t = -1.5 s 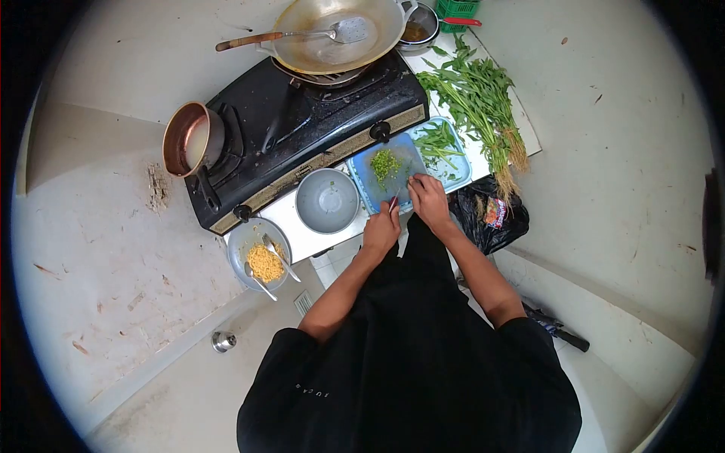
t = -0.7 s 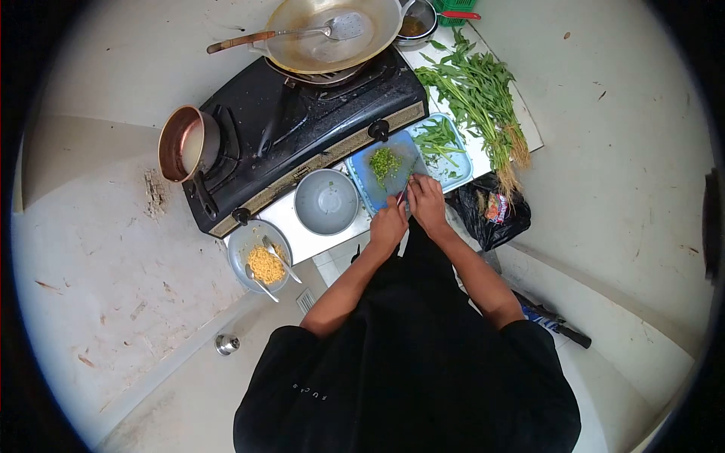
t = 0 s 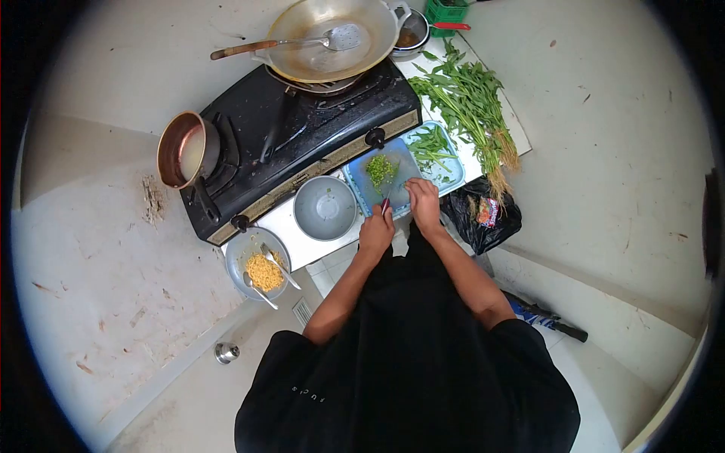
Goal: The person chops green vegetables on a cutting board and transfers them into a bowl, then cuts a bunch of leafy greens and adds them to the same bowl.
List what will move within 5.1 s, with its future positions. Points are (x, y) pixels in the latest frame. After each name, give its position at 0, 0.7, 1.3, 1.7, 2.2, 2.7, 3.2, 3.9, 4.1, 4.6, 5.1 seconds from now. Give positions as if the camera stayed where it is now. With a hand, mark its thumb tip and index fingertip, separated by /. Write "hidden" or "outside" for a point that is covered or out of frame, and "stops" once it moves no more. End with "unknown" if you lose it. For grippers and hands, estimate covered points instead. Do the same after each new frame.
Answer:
red-handled kitchen knife: (392, 191) (407, 201) (386, 185) (390, 179) (389, 186) (387, 195) (391, 190) (391, 198) (391, 198) (394, 199) (387, 192)
left hand: (389, 208)/(380, 210) (404, 218)/(394, 218) (393, 205)/(385, 209) (393, 196)/(384, 200) (392, 205)/(381, 209) (391, 211)/(381, 215) (395, 209)/(385, 214) (395, 214)/(387, 218) (395, 216)/(388, 220) (398, 217)/(390, 221) (391, 210)/(384, 213)
right hand: (407, 188)/(406, 182) (437, 161)/(439, 145) (442, 161)/(440, 147) (451, 158)/(447, 144) (418, 171)/(413, 159) (406, 173)/(402, 162) (404, 169)/(400, 165) stops

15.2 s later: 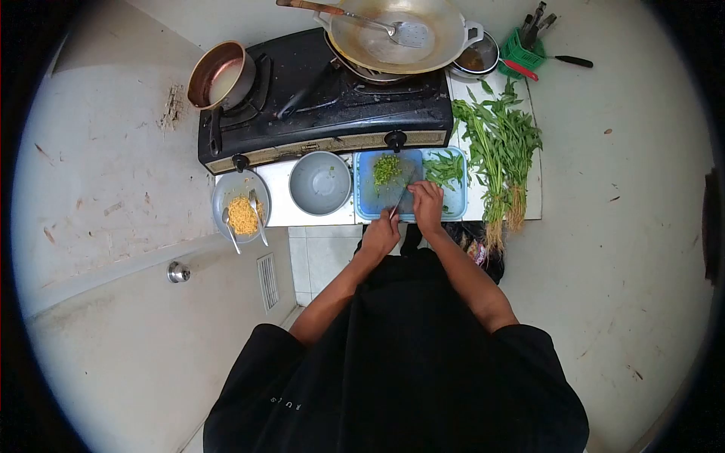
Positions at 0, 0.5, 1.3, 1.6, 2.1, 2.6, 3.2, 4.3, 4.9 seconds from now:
left hand: (396, 214)/(386, 214) (393, 212)/(384, 215) (391, 223)/(381, 223) (395, 213)/(386, 214) (400, 211)/(390, 212) (391, 211)/(381, 213) (391, 219)/(382, 220) (393, 217)/(383, 219) (381, 219)/(373, 221)

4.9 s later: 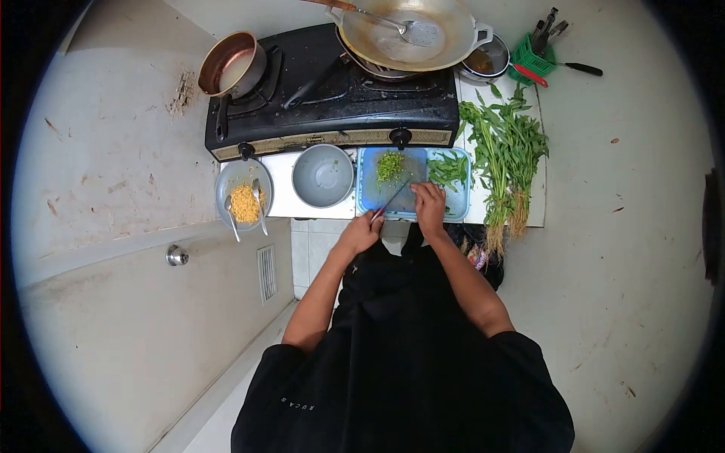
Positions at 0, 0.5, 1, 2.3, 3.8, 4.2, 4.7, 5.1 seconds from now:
red-handled kitchen knife: (391, 200) (401, 196) (401, 196) (401, 201) (403, 200) (408, 198) (401, 195) (396, 192)
left hand: (381, 215)/(373, 217) (396, 210)/(388, 213) (397, 211)/(389, 213) (395, 219)/(387, 219) (398, 215)/(388, 217) (401, 214)/(390, 215) (394, 214)/(383, 214) (390, 210)/(380, 211)

